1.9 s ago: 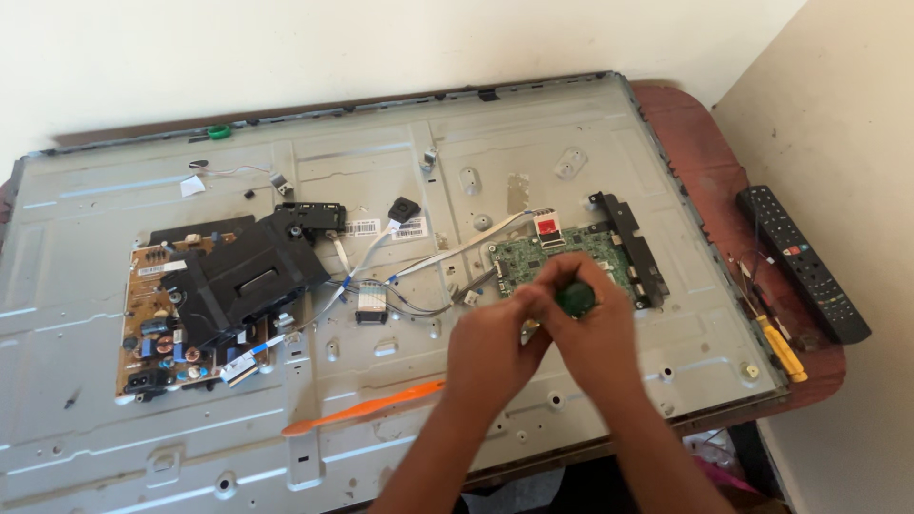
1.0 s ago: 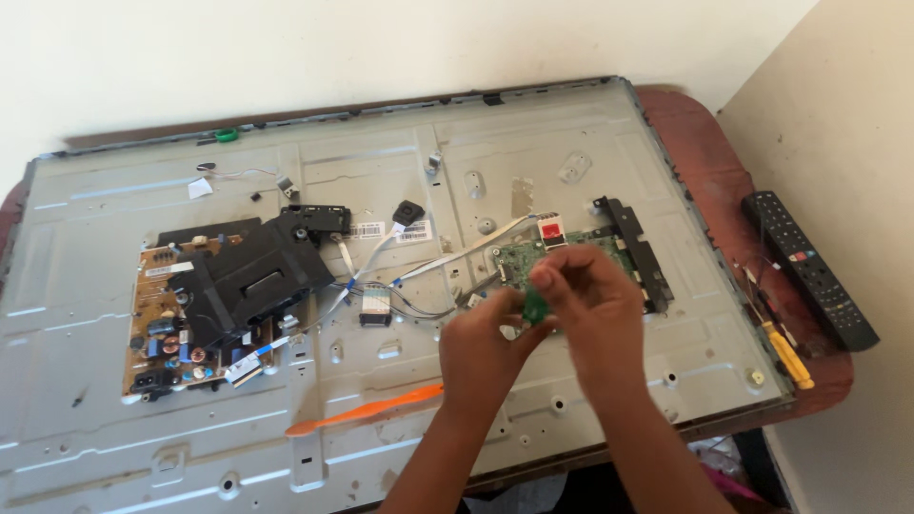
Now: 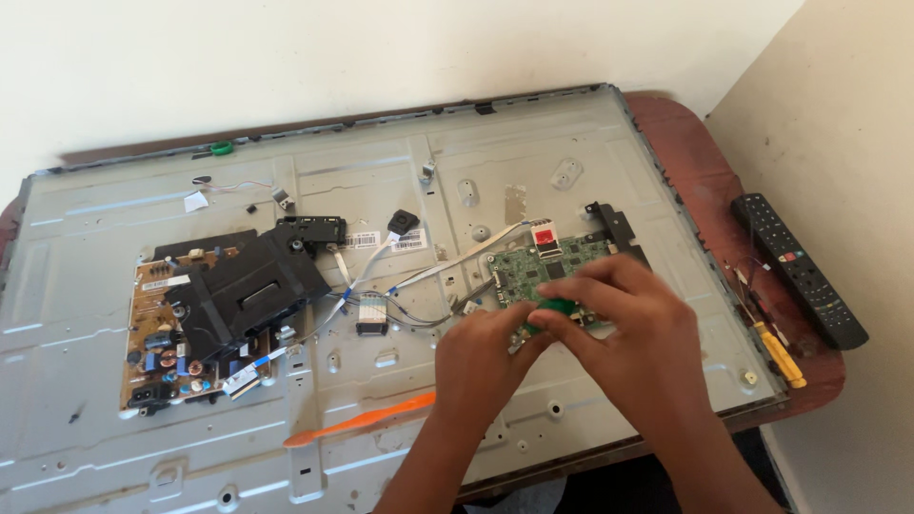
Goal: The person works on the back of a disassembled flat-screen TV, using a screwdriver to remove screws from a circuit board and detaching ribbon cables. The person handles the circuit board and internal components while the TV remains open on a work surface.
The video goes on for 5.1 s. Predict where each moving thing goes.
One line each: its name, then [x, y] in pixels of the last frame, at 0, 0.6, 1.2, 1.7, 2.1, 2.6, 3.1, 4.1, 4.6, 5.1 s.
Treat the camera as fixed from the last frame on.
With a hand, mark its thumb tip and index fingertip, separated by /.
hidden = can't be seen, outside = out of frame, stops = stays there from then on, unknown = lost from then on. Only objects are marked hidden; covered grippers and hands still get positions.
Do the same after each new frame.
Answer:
green-handled screwdriver: [550, 310] [549, 308] [533, 322] [540, 316] [559, 318] [543, 308] [531, 313] [531, 315] [539, 304] [536, 321]
left hand: [551, 336]/[529, 317] [557, 330]/[545, 308] [551, 328]/[536, 301] [545, 332]/[535, 304] [537, 331]/[528, 315] [538, 333]/[531, 315] [549, 335]/[539, 285] [563, 309]/[546, 274] [560, 325]/[543, 256] [555, 328]/[545, 293]
right hand: [539, 316]/[548, 284] [544, 323]/[544, 282] [545, 334]/[520, 308] [526, 326]/[523, 306] [525, 332]/[542, 313] [526, 320]/[525, 280] [552, 317]/[545, 294] [554, 306]/[557, 283] [559, 311]/[555, 287] [546, 327]/[557, 301]

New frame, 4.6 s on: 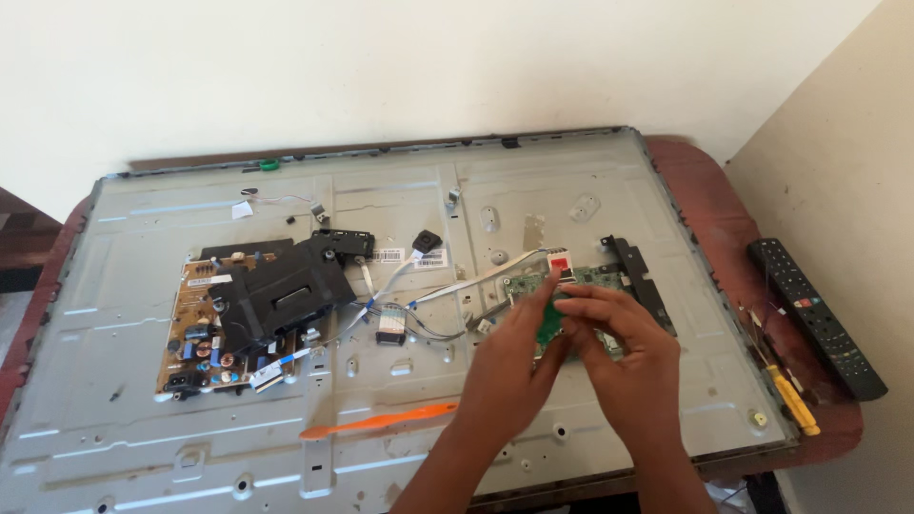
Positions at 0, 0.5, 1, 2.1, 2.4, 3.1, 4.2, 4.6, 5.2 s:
green-handled screwdriver: [550, 317] [546, 333] [552, 325] [526, 332] [546, 321] [482, 303] [478, 303] [488, 301] [492, 303]
left hand: [568, 338]/[555, 272] [564, 341]/[556, 307] [565, 348]/[556, 298] [550, 348]/[531, 325] [551, 342]/[546, 292] [502, 304]/[487, 273] [498, 309]/[484, 277] [512, 313]/[500, 279] [512, 311]/[500, 278]
right hand: [568, 325]/[566, 302] [555, 338]/[566, 314] [565, 332]/[560, 300] [540, 345]/[548, 312] [562, 334]/[555, 289] [520, 365]/[520, 356] [533, 365]/[536, 356] [753, 291]/[757, 283] [715, 248]/[715, 242]

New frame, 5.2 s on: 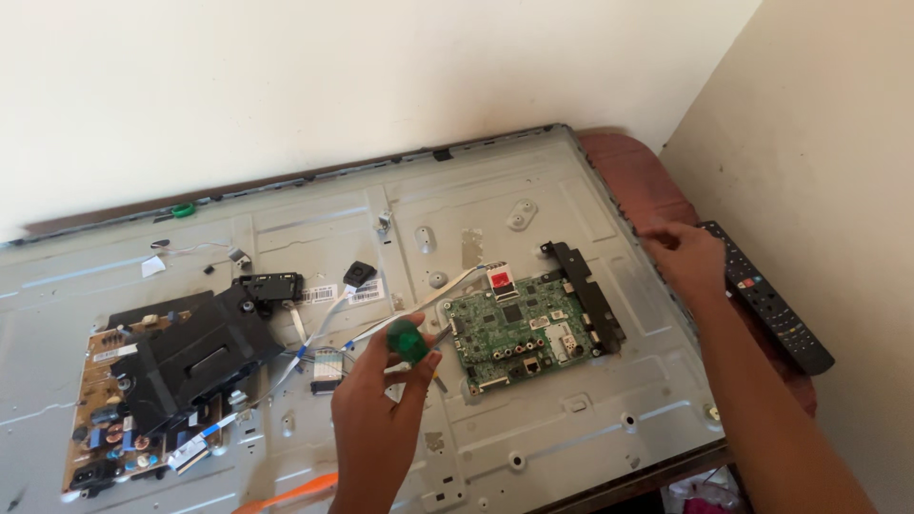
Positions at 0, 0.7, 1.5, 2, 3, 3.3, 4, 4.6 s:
green-handled screwdriver: [410, 346] [408, 350] [474, 277] [459, 263] [449, 244] [447, 249] [456, 241] [457, 247]
left hand: [432, 352]/[417, 317] [431, 354]/[416, 316] [444, 325]/[432, 288] [434, 318]/[431, 285] [439, 248]/[461, 208] [459, 247]/[458, 219] [451, 241]/[456, 204] [453, 243]/[462, 209]
right hand: [648, 242]/[647, 236] [610, 263]/[601, 254] [469, 282]/[471, 254] [454, 271]/[456, 246] [454, 277]/[442, 244] [447, 267]/[445, 252] [446, 264]/[443, 243] [441, 250]/[444, 226]

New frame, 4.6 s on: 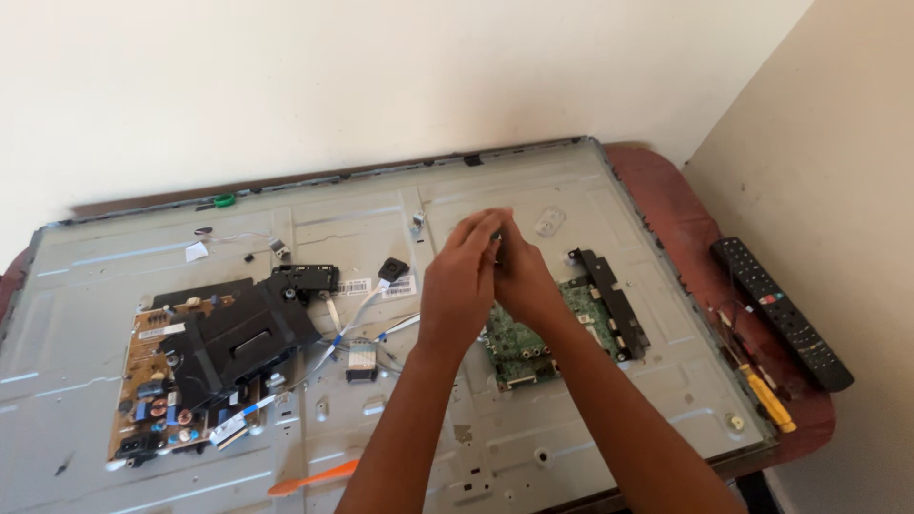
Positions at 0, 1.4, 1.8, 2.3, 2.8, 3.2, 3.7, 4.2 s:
green-handled screwdriver: [496, 243] [505, 257] [502, 252] [500, 259] [503, 253] [486, 254] [508, 252] [478, 246]
left hand: [498, 237]/[508, 206] [488, 244]/[518, 211] [524, 254]/[509, 235] [489, 249]/[508, 211] [516, 261]/[509, 237] [506, 257]/[490, 233] [500, 255]/[505, 227] [477, 253]/[484, 209]
right hand: [477, 246]/[480, 223] [496, 274]/[490, 259] [493, 266]/[496, 250] [474, 270]/[488, 254] [487, 274]/[492, 250] [480, 277]/[485, 255] [485, 272]/[490, 252] [481, 279]/[478, 258]

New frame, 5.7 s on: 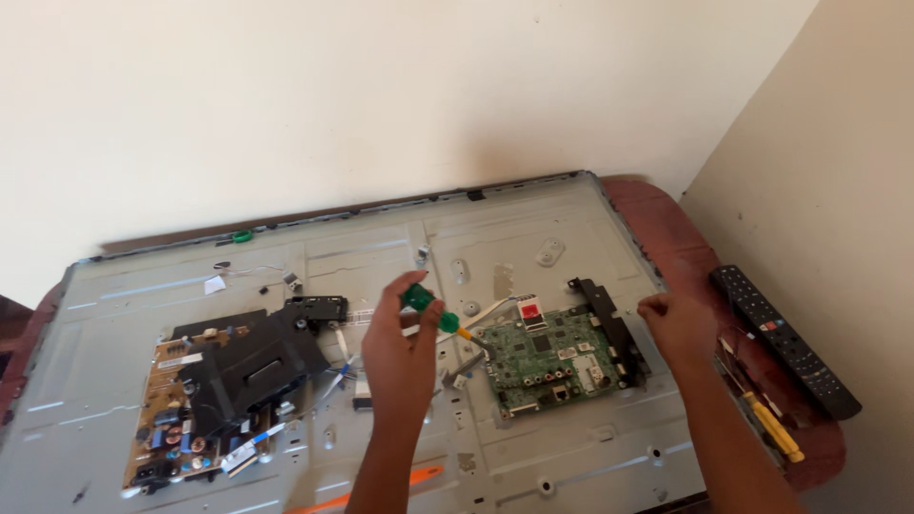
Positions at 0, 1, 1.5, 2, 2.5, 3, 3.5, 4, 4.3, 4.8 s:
green-handled screwdriver: [443, 318] [626, 258] [613, 258] [607, 255] [611, 253] [615, 250] [598, 257] [613, 244] [623, 235] [618, 247]
left hand: [441, 298]/[424, 273] [582, 403]/[552, 347] [565, 398]/[552, 354] [567, 394]/[554, 356] [624, 239]/[633, 233] [641, 253]/[622, 239] [617, 232]/[623, 212] [646, 243]/[655, 213] [641, 239]/[638, 206] [641, 247]/[640, 211]
right hand: [641, 308]/[646, 303] [620, 260]/[619, 255] [604, 264]/[606, 258] [597, 265]/[598, 257] [593, 274]/[603, 253] [602, 263]/[610, 265] [588, 270]/[588, 254] [606, 269]/[614, 246] [604, 265]/[603, 249] [604, 259]/[609, 236]

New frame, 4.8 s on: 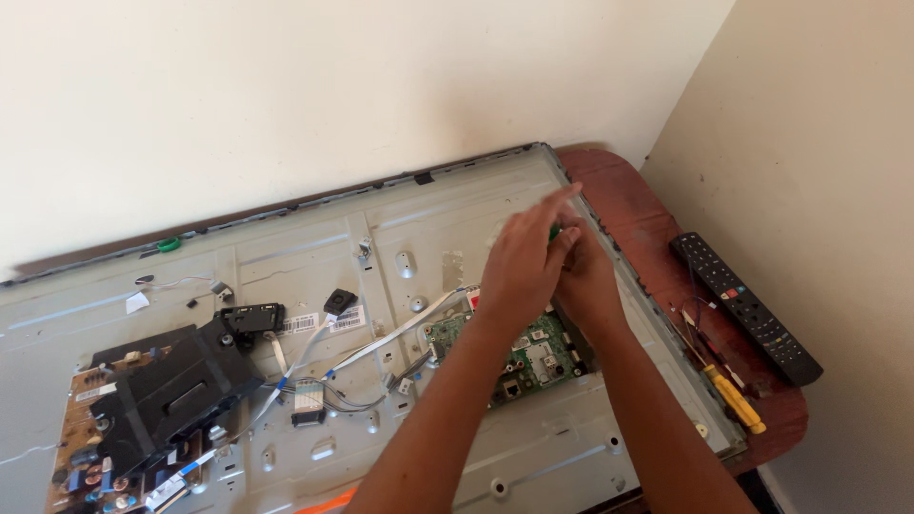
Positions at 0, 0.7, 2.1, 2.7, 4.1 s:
green-handled screwdriver: [556, 234] [551, 237] [407, 320] [400, 326] [631, 329]
left hand: [575, 233]/[571, 195] [564, 243]/[557, 217] [400, 306]/[384, 277] [390, 317]/[373, 286] [545, 432]/[530, 367]
right hand: [545, 247]/[550, 221] [537, 266]/[548, 241] [526, 297]/[530, 295] [523, 286]/[529, 283] [606, 342]/[606, 328]

